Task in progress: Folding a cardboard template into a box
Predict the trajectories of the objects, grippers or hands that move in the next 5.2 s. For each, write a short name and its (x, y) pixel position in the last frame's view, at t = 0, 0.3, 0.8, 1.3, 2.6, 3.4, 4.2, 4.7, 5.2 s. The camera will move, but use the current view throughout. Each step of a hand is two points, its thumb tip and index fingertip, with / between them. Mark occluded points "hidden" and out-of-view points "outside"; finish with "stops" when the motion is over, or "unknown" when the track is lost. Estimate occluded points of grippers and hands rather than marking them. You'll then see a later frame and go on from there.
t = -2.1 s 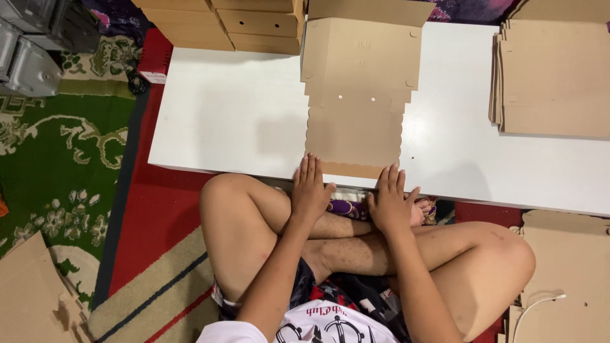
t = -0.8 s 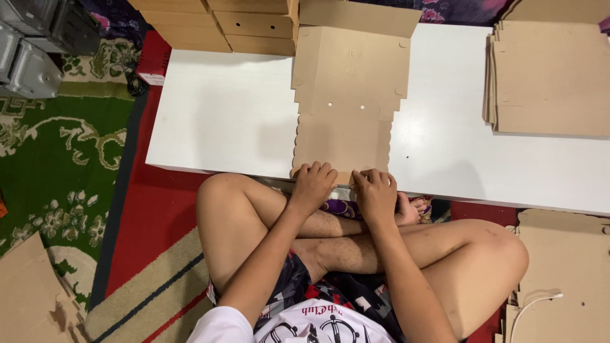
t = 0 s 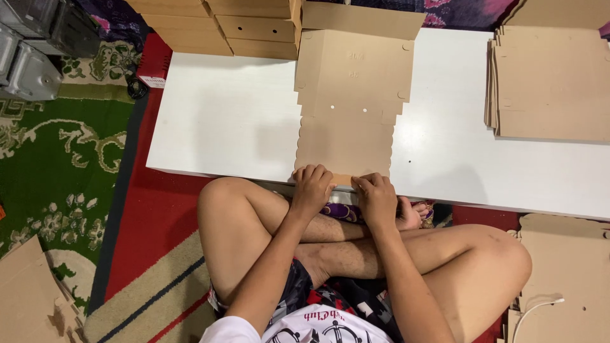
left hand: (337, 185)/(328, 182) (336, 204)/(335, 178) (327, 198)/(309, 171) (336, 203)/(337, 175) (343, 197)/(338, 169) (324, 192)/(309, 163) (333, 196)/(321, 167) (330, 193)/(323, 165) (340, 198)/(346, 169)
right hand: (357, 187)/(355, 182) (347, 194)/(344, 176) (355, 201)/(363, 173) (342, 205)/(345, 174) (336, 207)/(341, 171) (369, 195)/(378, 167) (360, 199)/(364, 168) (361, 198)/(371, 165) (346, 203)/(350, 169)

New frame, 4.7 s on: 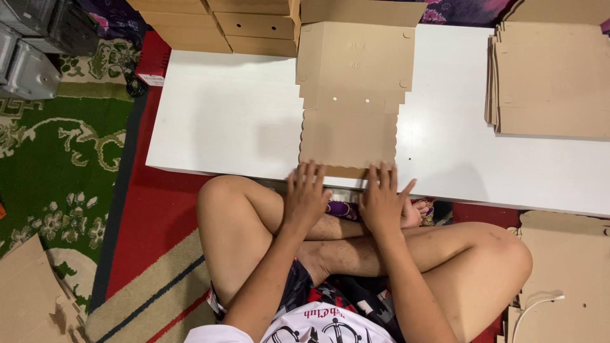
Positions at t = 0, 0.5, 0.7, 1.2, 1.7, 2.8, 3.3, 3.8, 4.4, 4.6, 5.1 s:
left hand: (330, 192)/(324, 164) (341, 198)/(346, 168) (339, 197)/(346, 167) (321, 197)/(311, 167) (336, 191)/(339, 171) (334, 183)/(331, 182) (338, 179)/(328, 178) (307, 177)/(300, 178) (334, 203)/(339, 178) (333, 204)/(335, 177) (312, 199)/(303, 177)
right hand: (362, 197)/(372, 165) (347, 202)/(351, 168) (353, 199)/(351, 169) (368, 203)/(380, 172) (362, 194)/(364, 174) (356, 190)/(361, 181) (351, 180)/(363, 177) (370, 183)/(386, 179) (340, 201)/(345, 174) (340, 205)/(349, 173) (362, 207)/(372, 174)

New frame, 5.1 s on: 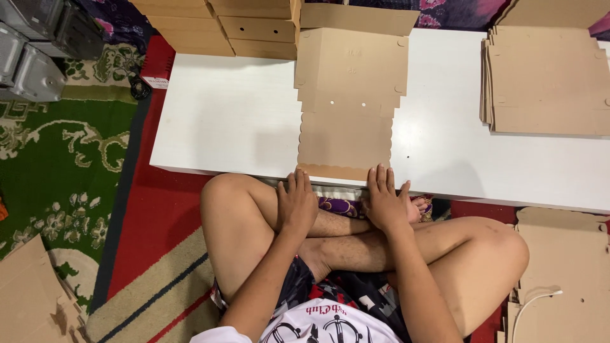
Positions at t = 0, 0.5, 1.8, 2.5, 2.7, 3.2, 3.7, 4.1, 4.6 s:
left hand: (314, 195)/(304, 173) (331, 199)/(338, 170) (328, 198)/(340, 173) (307, 193)/(306, 173) (303, 190)/(295, 173) (341, 195)/(349, 173) (326, 193)/(328, 172) (321, 193)/(318, 174) (342, 200)/(350, 173)
right hand: (362, 203)/(372, 171) (338, 205)/(343, 173) (345, 204)/(346, 172) (365, 203)/(375, 176) (370, 198)/(380, 175) (348, 203)/(350, 177) (361, 200)/(367, 172) (371, 203)/(380, 172) (350, 208)/(355, 176)

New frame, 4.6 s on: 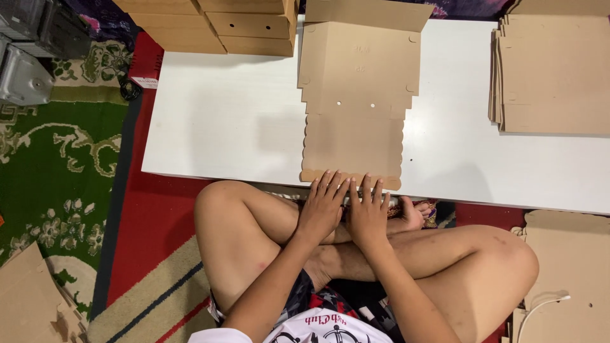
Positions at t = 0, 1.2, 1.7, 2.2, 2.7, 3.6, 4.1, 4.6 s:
left hand: (340, 207)/(349, 180) (337, 207)/(347, 180) (335, 191)/(333, 190) (333, 190)/(329, 191) (339, 185)/(326, 184) (335, 212)/(336, 185) (326, 205)/(327, 178) (323, 201)/(325, 180)
right hand: (349, 214)/(354, 181) (346, 212)/(351, 178) (353, 198)/(350, 181) (355, 192)/(357, 191) (354, 186)/(368, 187) (347, 211)/(351, 178) (358, 211)/(360, 179) (352, 211)/(364, 180)

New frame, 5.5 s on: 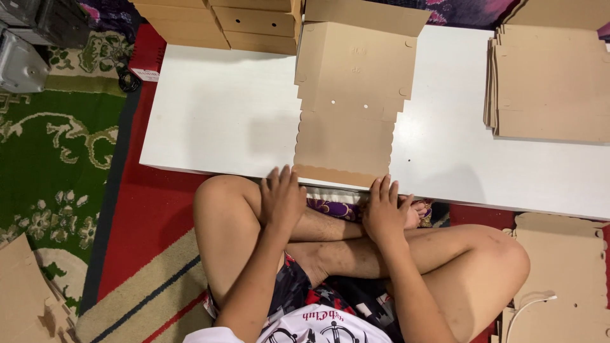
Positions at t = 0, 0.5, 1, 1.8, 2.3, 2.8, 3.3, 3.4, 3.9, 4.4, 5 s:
left hand: (305, 189)/(295, 172) (338, 185)/(339, 174) (333, 197)/(339, 172) (323, 202)/(317, 172) (332, 203)/(340, 175) (312, 200)/(302, 174) (334, 198)/(337, 174) (334, 198)/(341, 173) (329, 199)/(321, 168) (317, 196)/(304, 166) (336, 199)/(347, 172)
right hand: (367, 214)/(378, 181) (350, 193)/(348, 174) (344, 197)/(342, 171) (362, 197)/(376, 172) (342, 212)/(344, 177) (362, 213)/(374, 179) (345, 205)/(348, 174) (343, 212)/(344, 174) (360, 206)/(355, 171) (366, 204)/(380, 173) (343, 209)/(349, 171)

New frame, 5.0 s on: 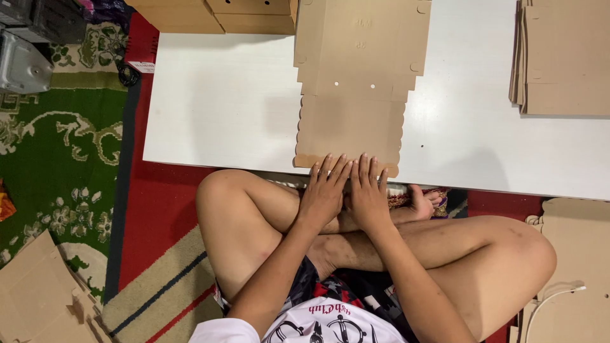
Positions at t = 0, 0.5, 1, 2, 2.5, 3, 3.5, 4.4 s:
left hand: (340, 191)/(351, 163) (320, 189)/(316, 160) (329, 188)/(327, 157) (317, 193)/(303, 164) (336, 202)/(341, 172) (327, 193)/(326, 167) (313, 190)/(300, 166) (325, 188)/(323, 170)
right hand: (348, 202)/(354, 162) (365, 200)/(375, 162) (365, 192)/(373, 160) (372, 199)/(388, 166) (351, 203)/(355, 169) (357, 203)/(361, 170) (374, 196)/(390, 168) (363, 201)/(367, 173)

